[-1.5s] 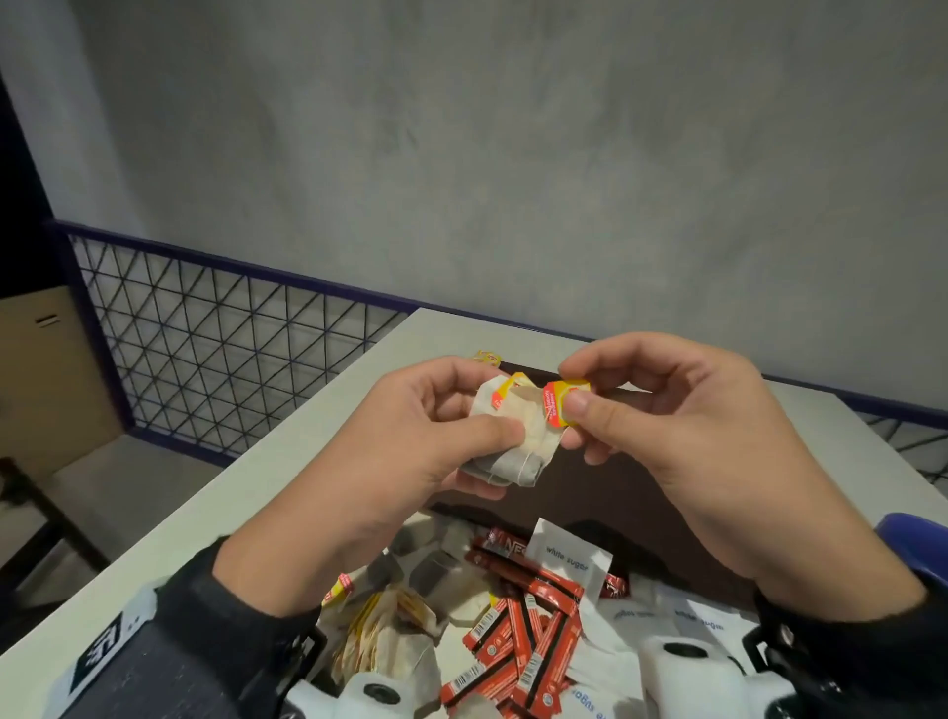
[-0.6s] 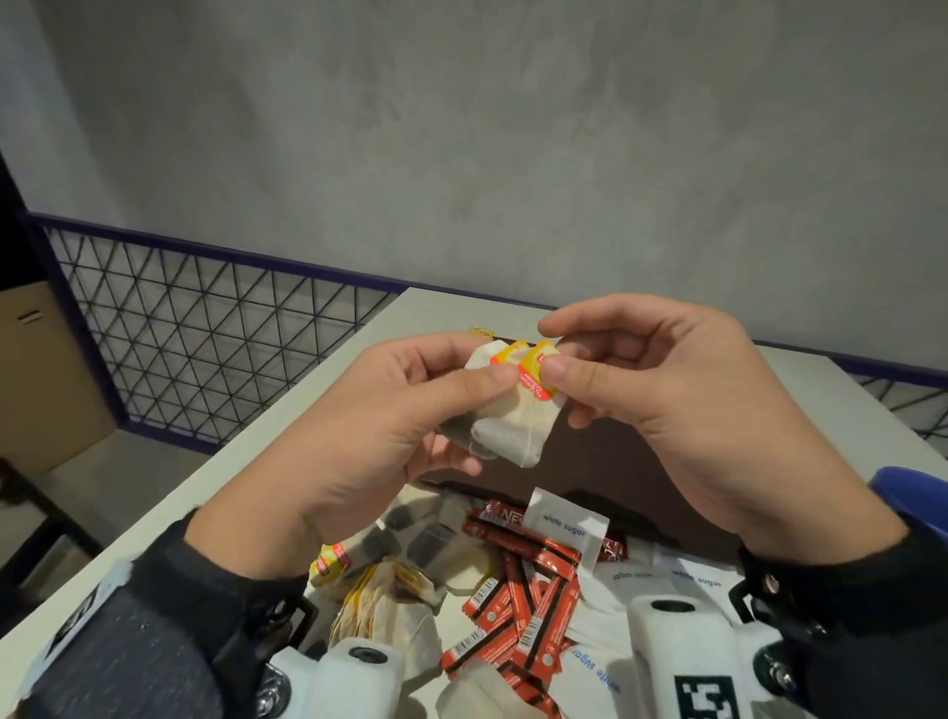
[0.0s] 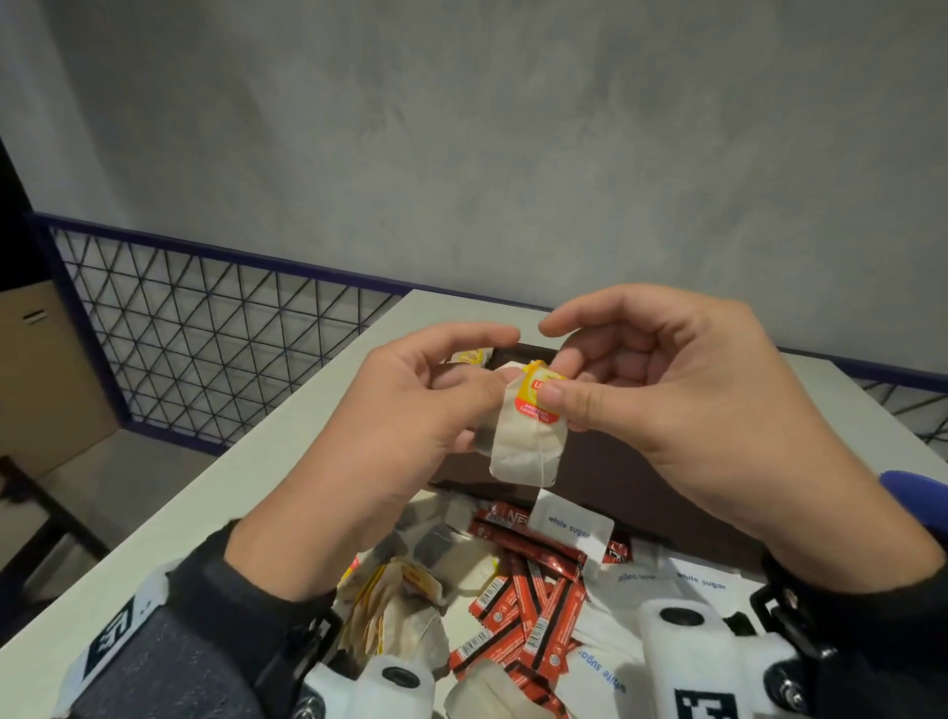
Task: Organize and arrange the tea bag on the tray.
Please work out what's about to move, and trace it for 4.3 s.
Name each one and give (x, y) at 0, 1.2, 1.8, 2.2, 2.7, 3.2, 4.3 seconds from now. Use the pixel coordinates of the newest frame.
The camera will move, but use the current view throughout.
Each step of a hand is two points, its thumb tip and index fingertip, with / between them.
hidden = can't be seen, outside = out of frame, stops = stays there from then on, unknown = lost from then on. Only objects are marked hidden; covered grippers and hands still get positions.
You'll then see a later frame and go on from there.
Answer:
small stack of Lipton tea bags: (527, 424) (539, 403) (544, 401) (515, 377) (484, 335) (489, 334) (532, 389)
left hand: (516, 378)/(526, 348) (510, 375)/(512, 319) (519, 382)/(527, 342) (495, 345)/(500, 328) (457, 307)/(453, 291) (461, 314)/(448, 294) (517, 380)/(520, 351)
right hand: (537, 409)/(539, 347) (544, 375)/(556, 356) (544, 368)/(560, 375) (532, 351)/(537, 355) (536, 385)/(530, 355) (545, 356)/(545, 326) (539, 351)/(536, 348)

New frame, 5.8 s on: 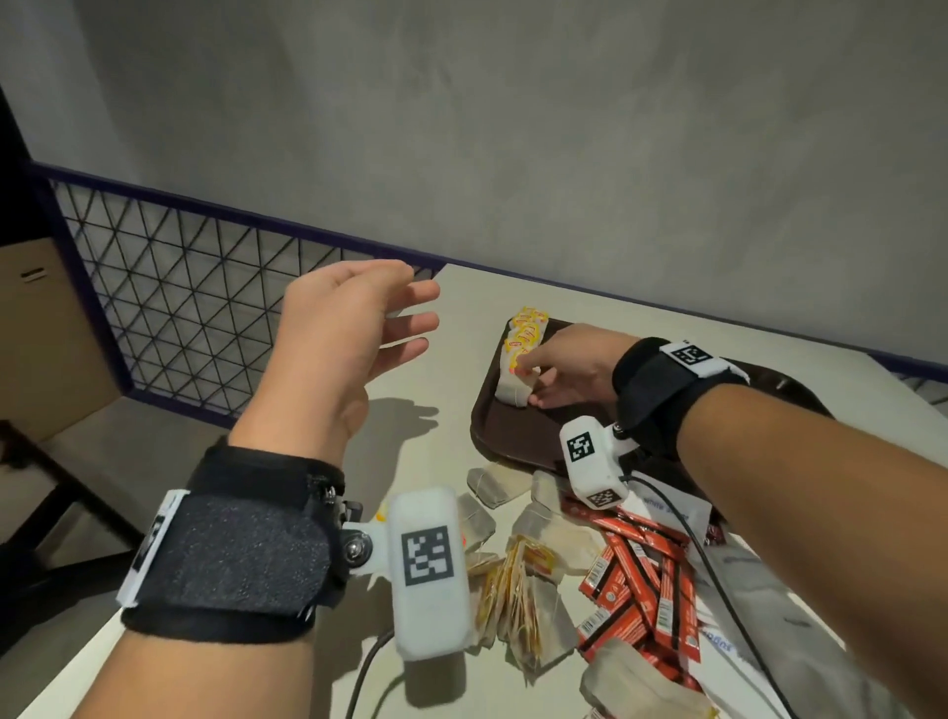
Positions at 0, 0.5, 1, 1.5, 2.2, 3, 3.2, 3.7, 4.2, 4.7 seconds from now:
Lipton tea bag with loose string: (566, 544) (566, 544) (575, 546) (584, 547) (655, 417) (640, 340) (605, 285) (646, 385) (648, 403) (643, 375)
left hand: (405, 270)/(407, 266) (409, 257)/(409, 257) (446, 265)/(442, 267) (545, 321)/(557, 314) (670, 435)/(658, 375) (659, 293)/(671, 306) (597, 248)/(614, 253) (686, 341)/(691, 363) (651, 385)/(707, 402) (676, 358)/(681, 326)
right hand: (518, 371)/(524, 373) (530, 373)/(539, 349) (575, 565)/(560, 547) (600, 526)/(583, 539) (677, 370)/(656, 317) (703, 347)/(708, 344) (656, 396)/(643, 399) (721, 326)/(677, 318) (729, 371)/(704, 351) (706, 375)/(685, 344)

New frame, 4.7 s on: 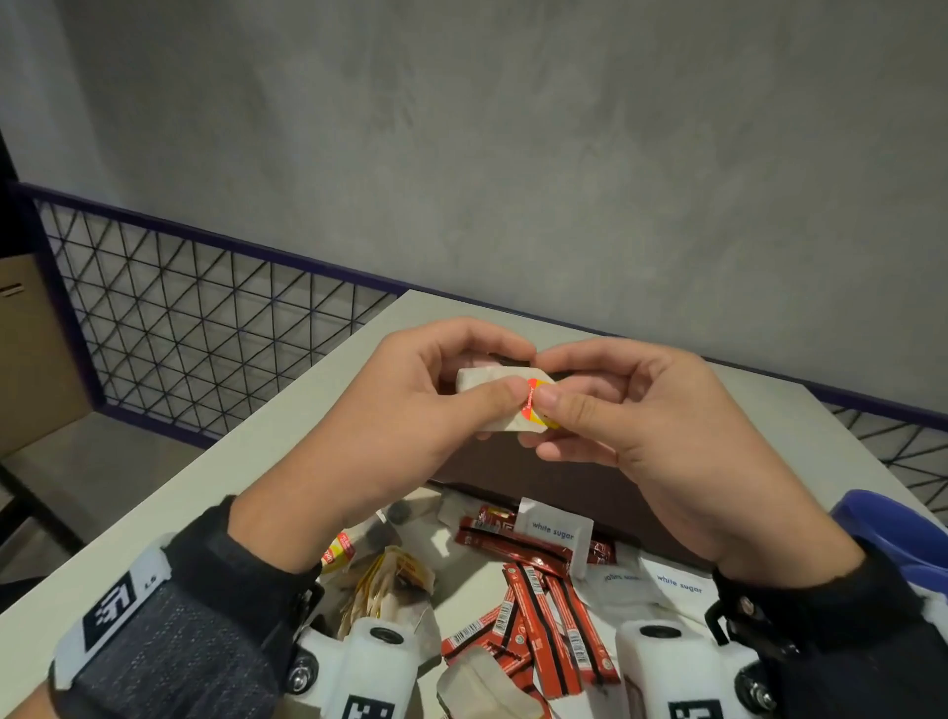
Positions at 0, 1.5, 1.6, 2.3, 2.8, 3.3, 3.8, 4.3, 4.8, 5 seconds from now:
Lipton tea bag with loose string: (504, 399) (542, 396) (540, 399) (534, 419) (477, 394) (485, 414) (515, 438) (527, 426) (463, 364) (434, 406)
Lipton tea bag: (483, 691) (483, 691) (483, 691) (483, 691) (483, 691) (485, 596) (519, 444) (527, 430) (467, 368) (438, 410)
left hand: (524, 384)/(533, 355) (540, 412)/(536, 415) (544, 412)/(541, 412) (535, 390)/(523, 345) (477, 350)/(454, 338) (493, 367)/(476, 357) (523, 395)/(518, 380) (518, 388)/(514, 359) (385, 309)/(389, 304) (345, 301)/(356, 296)
right hand: (539, 399)/(533, 371) (546, 376)/(567, 370) (543, 378)/(564, 372) (548, 380)/(548, 355) outside/(503, 636) (505, 566)/(497, 561) (535, 416)/(534, 374) (537, 394)/(549, 384) (472, 352)/(481, 351) (448, 396)/(455, 393)

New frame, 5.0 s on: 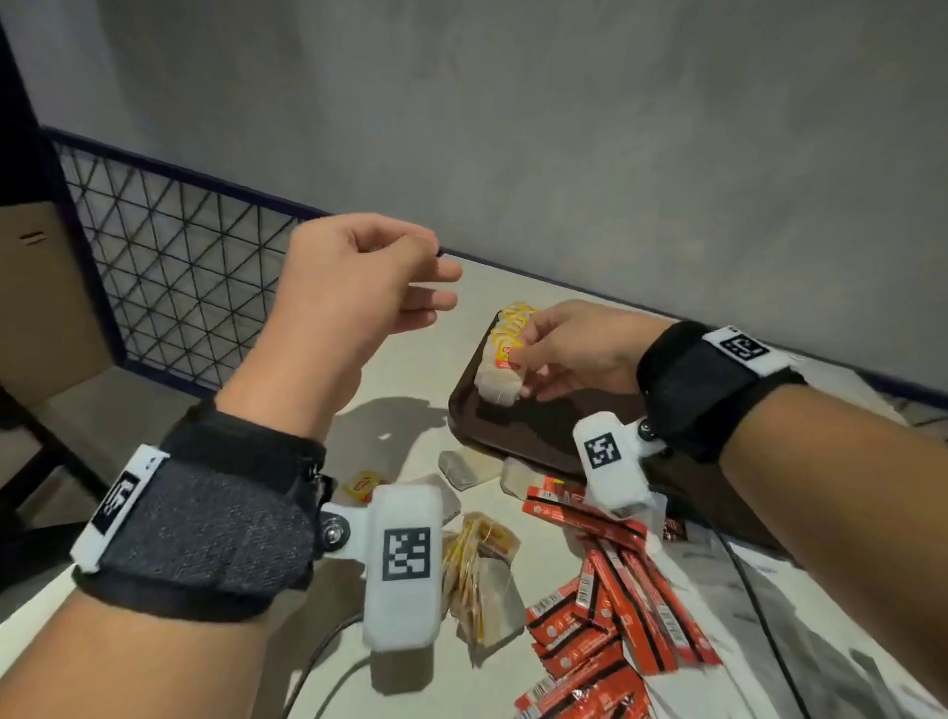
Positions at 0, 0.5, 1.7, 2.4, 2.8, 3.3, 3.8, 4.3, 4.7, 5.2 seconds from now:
Lipton tea bag with loose string: (501, 371) (486, 393) hidden (485, 400) stops
Lipton tea bag: (501, 375) (485, 396) hidden (484, 403) stops
Lipton tea bag: (520, 477) (520, 477) hidden (534, 386) (620, 351) (627, 407) (644, 377) (619, 375) (642, 371) (640, 385)
Lipton tea bag: (470, 468) (470, 468) (459, 457) (538, 412) (603, 376) (609, 426) (618, 341) (597, 327) (625, 336) (627, 351)
left hand: (428, 250)/(439, 245) (419, 228)/(430, 229) (410, 217)/(421, 216) (483, 239)/(469, 249) (609, 343)/(591, 295) (634, 395)/(630, 338) (662, 369)/(648, 328) (583, 348)/(597, 317) (671, 347)/(672, 369) (665, 368)/(673, 392)
right hand: (510, 361)/(520, 358) (483, 380)/(491, 378) (454, 482)/(424, 452) (568, 375)/(547, 344) (663, 376)/(660, 334) (648, 380)/(654, 339) (680, 350)/(665, 352) (676, 354)/(665, 350) (686, 356)/(668, 356) (703, 355)/(673, 342)

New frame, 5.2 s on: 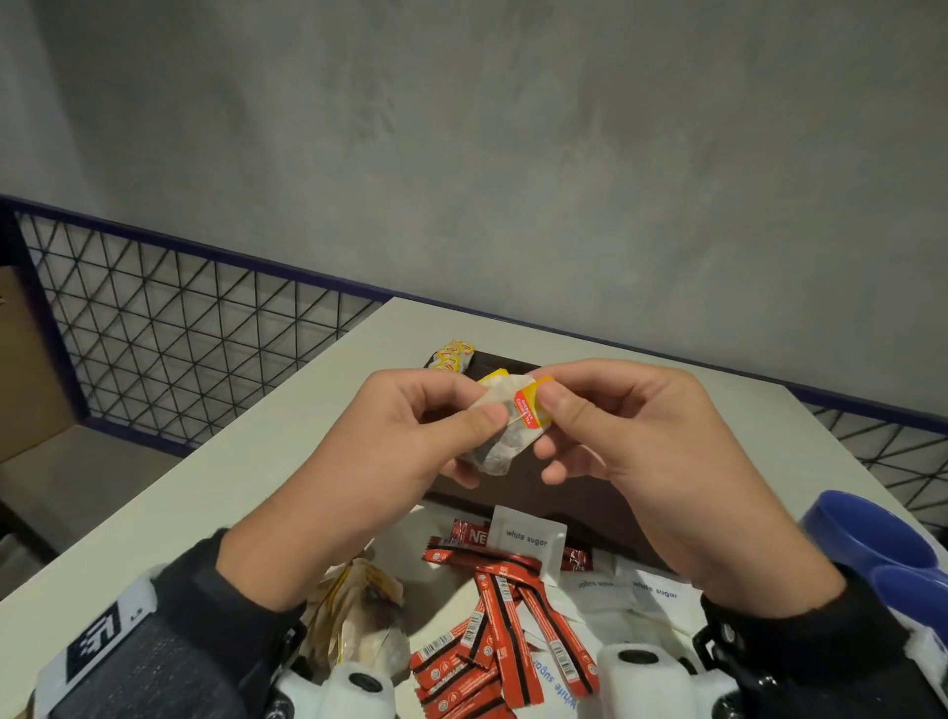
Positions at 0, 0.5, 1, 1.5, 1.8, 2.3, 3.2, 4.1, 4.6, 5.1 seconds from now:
Lipton tea bag: (507, 426) (515, 432) (525, 431) (401, 435) (482, 410) (477, 363) (487, 357) (458, 362) (471, 363) (471, 363)
Lipton tea bag: (493, 394) (500, 399) (437, 365) (316, 311) (313, 314) (319, 328) (334, 334) (333, 331) (331, 330) (340, 336)
left hand: (505, 412)/(514, 434) (515, 424)/(527, 433) (441, 353)/(454, 360) (319, 291)/(325, 293) (313, 294)/(317, 293) (325, 312)/(334, 319) (338, 324)/(349, 328) (339, 319)/(349, 326) (340, 319)/(347, 327) (347, 326)/(357, 332)
right hand: (547, 396)/(522, 386) (541, 404)/(527, 406) (544, 404)/(543, 416) (406, 419)/(415, 422) (475, 392)/(481, 392) (481, 350)/(484, 352) (498, 364)/(497, 340) (453, 362)/(453, 356) (452, 362)/(461, 350) (428, 342)/(453, 348)

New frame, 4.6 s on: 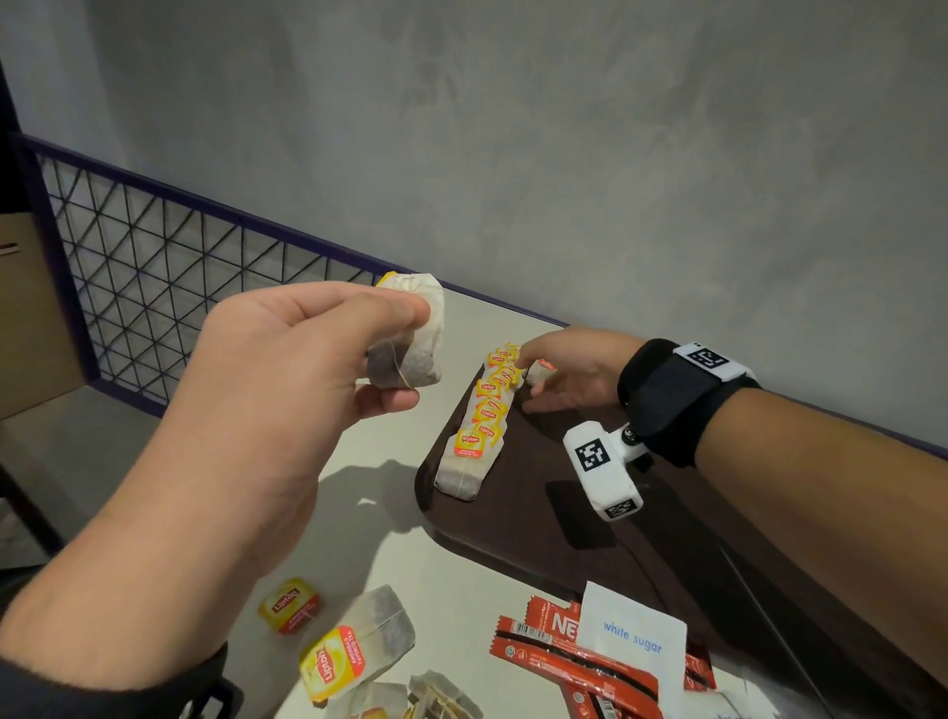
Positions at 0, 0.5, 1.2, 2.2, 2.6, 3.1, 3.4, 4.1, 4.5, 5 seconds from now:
Lipton tea bag: (406, 331) (417, 340) (513, 412) (519, 354) (516, 384) (524, 409) (520, 397) (545, 375) (567, 387) (542, 383)
left hand: (419, 315)/(431, 330) (427, 327)/(441, 336) (495, 414)/(489, 329) (512, 354)/(529, 351) (519, 359)/(546, 375) (524, 372)/(555, 401) (546, 374)/(557, 369) (527, 365)/(511, 312) (414, 311)/(410, 296) (432, 330)/(431, 324)
right hand: (515, 372)/(522, 357) (491, 347)/(514, 354) (537, 369)/(517, 352) (578, 370)/(570, 343) (589, 374)/(572, 357) (589, 369)/(564, 363) (573, 367)/(563, 330) (579, 364)/(576, 372) (577, 372)/(582, 368) (548, 380)/(549, 369)

